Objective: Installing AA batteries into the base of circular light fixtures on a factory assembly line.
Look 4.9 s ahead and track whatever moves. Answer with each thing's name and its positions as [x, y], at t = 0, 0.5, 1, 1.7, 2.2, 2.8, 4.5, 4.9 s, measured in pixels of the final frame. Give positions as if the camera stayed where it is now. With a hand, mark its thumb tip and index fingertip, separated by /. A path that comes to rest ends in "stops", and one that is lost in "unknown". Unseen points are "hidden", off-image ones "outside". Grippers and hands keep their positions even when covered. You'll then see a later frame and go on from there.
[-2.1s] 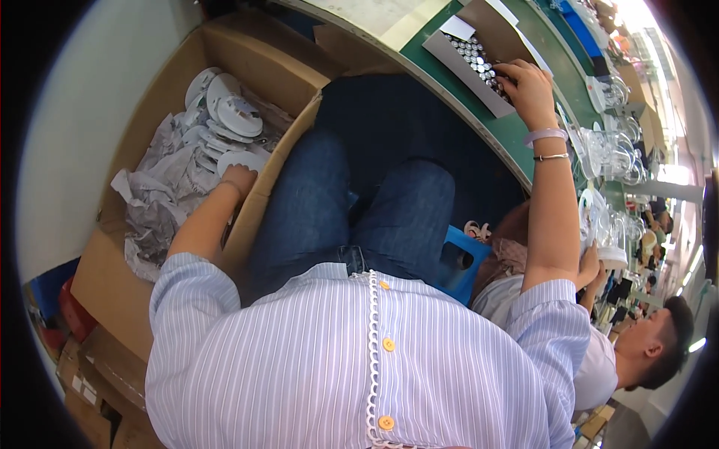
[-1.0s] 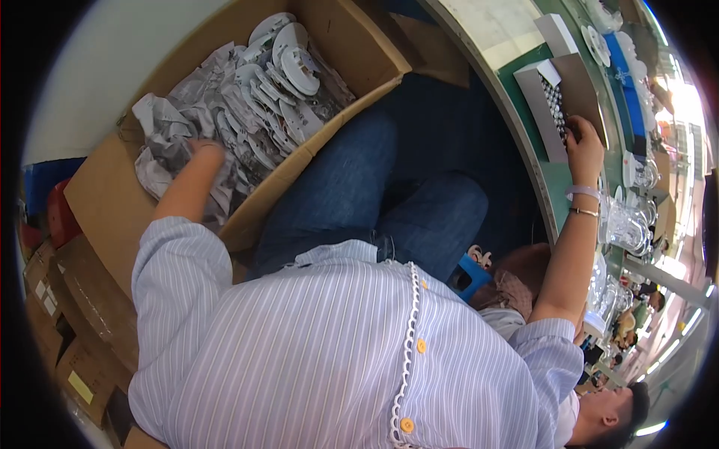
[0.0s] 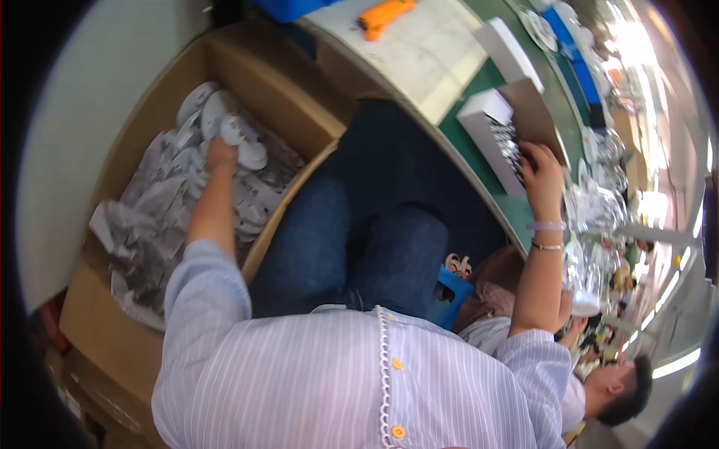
white round light base with wires: [244, 143] [218, 145] [354, 180] [456, 241] [434, 221] [433, 231] [417, 246] [408, 222]
gold and blue AA battery: hidden hidden [490, 241] [494, 252] [497, 259] [473, 267] [420, 260] [414, 236]
left hand: [234, 144]/[220, 141] [198, 149]/[192, 146] [276, 216]/[275, 194] [412, 253]/[414, 207] [405, 246]/[402, 222] [412, 260]/[407, 233] [393, 249]/[392, 234] [379, 225]/[378, 207]
right hand: [525, 159]/[525, 149] [533, 156]/[539, 149] [504, 227]/[487, 216] [498, 261]/[491, 234] [503, 249]/[497, 236] [476, 271]/[481, 252] [442, 261]/[449, 232] [479, 250]/[497, 223]

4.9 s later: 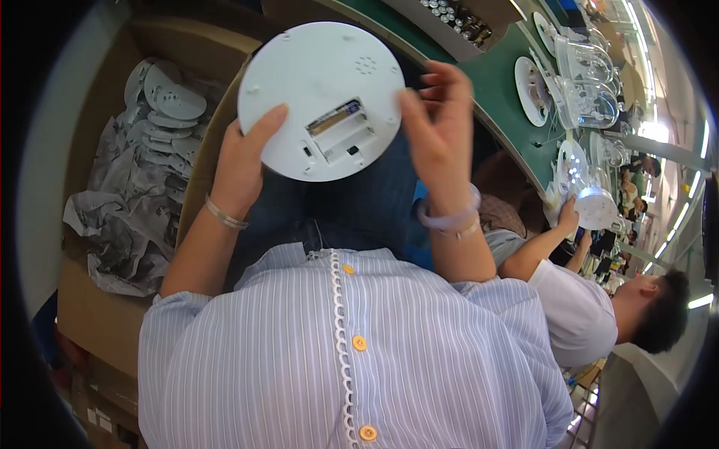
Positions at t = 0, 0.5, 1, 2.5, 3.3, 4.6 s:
white round light base with wires: [321, 101] [328, 122] [330, 122] [323, 93] [311, 91] [319, 107]
gold and blue AA battery: [334, 117] [334, 137] [336, 137] [336, 95] [333, 86] [337, 102]
left hand: [279, 107]/[287, 96] [277, 122]/[287, 106] [280, 125]/[288, 107] [299, 125]/[302, 103] [322, 135]/[311, 104] [339, 154]/[327, 123]
right hand: [405, 104]/[428, 72] [645, 242]/[619, 303] [640, 312]/[616, 369] outside [342, 103]/[360, 91] [356, 105]/[362, 96]

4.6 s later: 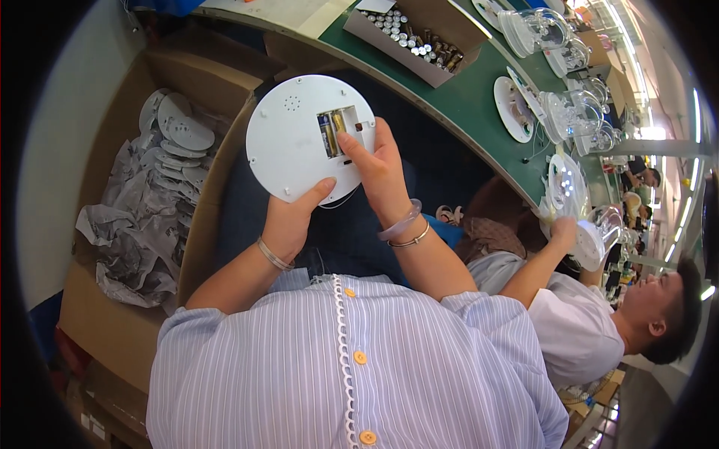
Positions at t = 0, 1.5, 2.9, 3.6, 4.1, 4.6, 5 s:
white round light base with wires: [311, 139] [294, 127] [308, 133] [319, 140] [326, 124] [219, 82] [140, 126]
gold and blue AA battery: [327, 135] [312, 123] [326, 130] [337, 139] [326, 122] [213, 76] [116, 128]
gold and blue AA battery: [339, 128] [324, 122] [339, 130] [350, 141] [346, 128] [231, 62] [132, 110]
gold and blue AA battery: hidden hidden [367, 111] [364, 144] [367, 136] [253, 51] [144, 91]
left hand: [329, 181]/[320, 154] [306, 165]/[300, 141] [318, 172]/[312, 145] [318, 181]/[312, 147] [279, 177]/[291, 133] [210, 152]/[207, 118] [155, 219]/[156, 175]
right hand: [342, 136]/[349, 128] [428, 46]/[428, 41] [366, 114]/[369, 106] [370, 117]/[371, 108] [429, 128]/[353, 104] [326, 213]/[313, 221] [326, 230]/[302, 232]

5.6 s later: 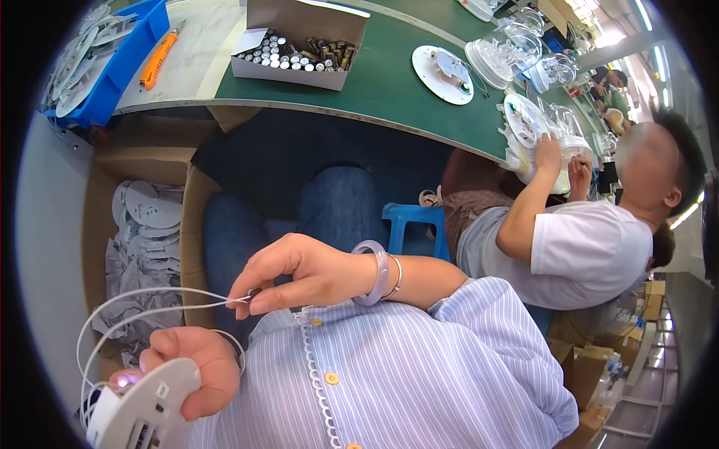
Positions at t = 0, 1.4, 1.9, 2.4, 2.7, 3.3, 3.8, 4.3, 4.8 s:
white round light base with wires: [144, 410] [435, 40] [416, 53] stops
white round light base with wires: hidden hidden hidden [182, 244] [153, 228] [210, 179] [221, 181] [233, 184] [233, 187]
left hand: [183, 419]/[131, 414] [179, 226]/[162, 208] [193, 256]/[194, 244] [178, 244]/[176, 247] [126, 246]/[134, 240] [201, 216]/[197, 194] [217, 231]/[224, 206] [226, 232]/[231, 212] [230, 234]/[234, 215]
right hand: [258, 312]/[238, 306] [456, 56]/[452, 59] [446, 89]/[438, 91] [377, 59]/[371, 54] [307, 61]/[305, 55] [306, 48]/[314, 44] [308, 50]/[314, 47] [307, 54]/[311, 51] [313, 32]/[311, 36]

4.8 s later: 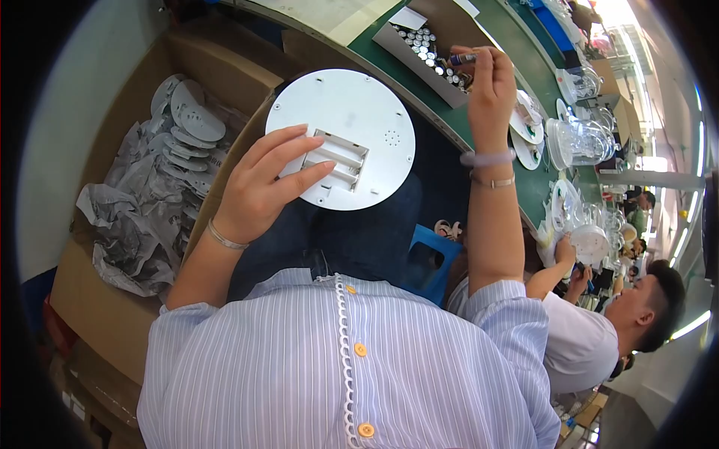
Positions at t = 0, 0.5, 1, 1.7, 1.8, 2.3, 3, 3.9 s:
white round light base with wires: [340, 139] [353, 148] [359, 149] [366, 163] [360, 166] [359, 170] [338, 146] [340, 134]
gold and blue AA battery: [464, 58] [363, 162] [364, 166] [374, 178] [366, 180] [359, 185] [341, 157] [347, 144]
left hand: [309, 181]/[329, 165] [322, 192]/[338, 180] [331, 199]/[347, 191] [308, 143]/[332, 133] [309, 145]/[338, 146] [333, 170]/[340, 161] [299, 141]/[312, 134] [308, 138]/[321, 127]
right hand: [474, 55]/[465, 54] [357, 170]/[369, 151] [389, 169]/[398, 138] [392, 170]/[394, 148] [388, 172]/[392, 151] [377, 190]/[401, 150] [422, 60]/[437, 53] [348, 172]/[355, 156]

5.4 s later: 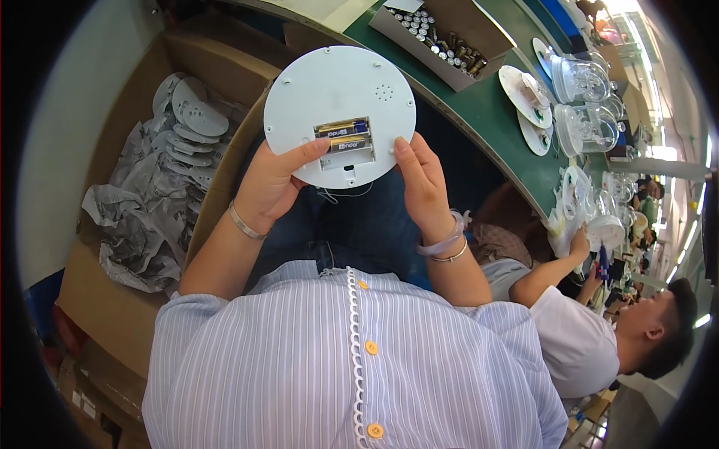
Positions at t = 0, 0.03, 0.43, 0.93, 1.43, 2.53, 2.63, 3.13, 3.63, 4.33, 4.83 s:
white round light base with wires: [339, 117] [340, 116] [336, 113] [329, 113] [322, 106] [330, 103] [330, 103] [329, 92] [234, 63] [110, 315] [150, 210]
gold and blue AA battery: [342, 128] [343, 128] [337, 130] [330, 125] [331, 114] [339, 118] [338, 119] [330, 103] [224, 80] hidden hidden
gold and blue AA battery: [348, 144] [350, 144] [348, 144] [340, 141] [335, 128] [342, 131] [342, 132] [338, 119] [237, 95] [138, 313] hidden
gold and blue AA battery: hidden hidden hidden hidden [371, 123] [344, 145] [343, 147] [344, 135] [248, 109] [161, 289] hidden
left hand: [325, 142]/[327, 112] [326, 142]/[326, 113] [328, 150]/[319, 113] [315, 143]/[312, 111] [298, 120]/[309, 104] [310, 126]/[315, 110] [305, 125]/[312, 109] [283, 113]/[304, 96] [186, 112]/[207, 82] [132, 364]/[76, 331] [211, 273]/[163, 205]
right hand: [403, 142]/[381, 135] [403, 142]/[382, 135] [396, 143]/[377, 131] [429, 56]/[438, 48] [380, 120]/[375, 96] [364, 134]/[372, 111] [363, 134]/[371, 113] [336, 197]/[346, 118] [360, 229]/[352, 234] [354, 252]/[329, 228] [360, 236]/[344, 188]

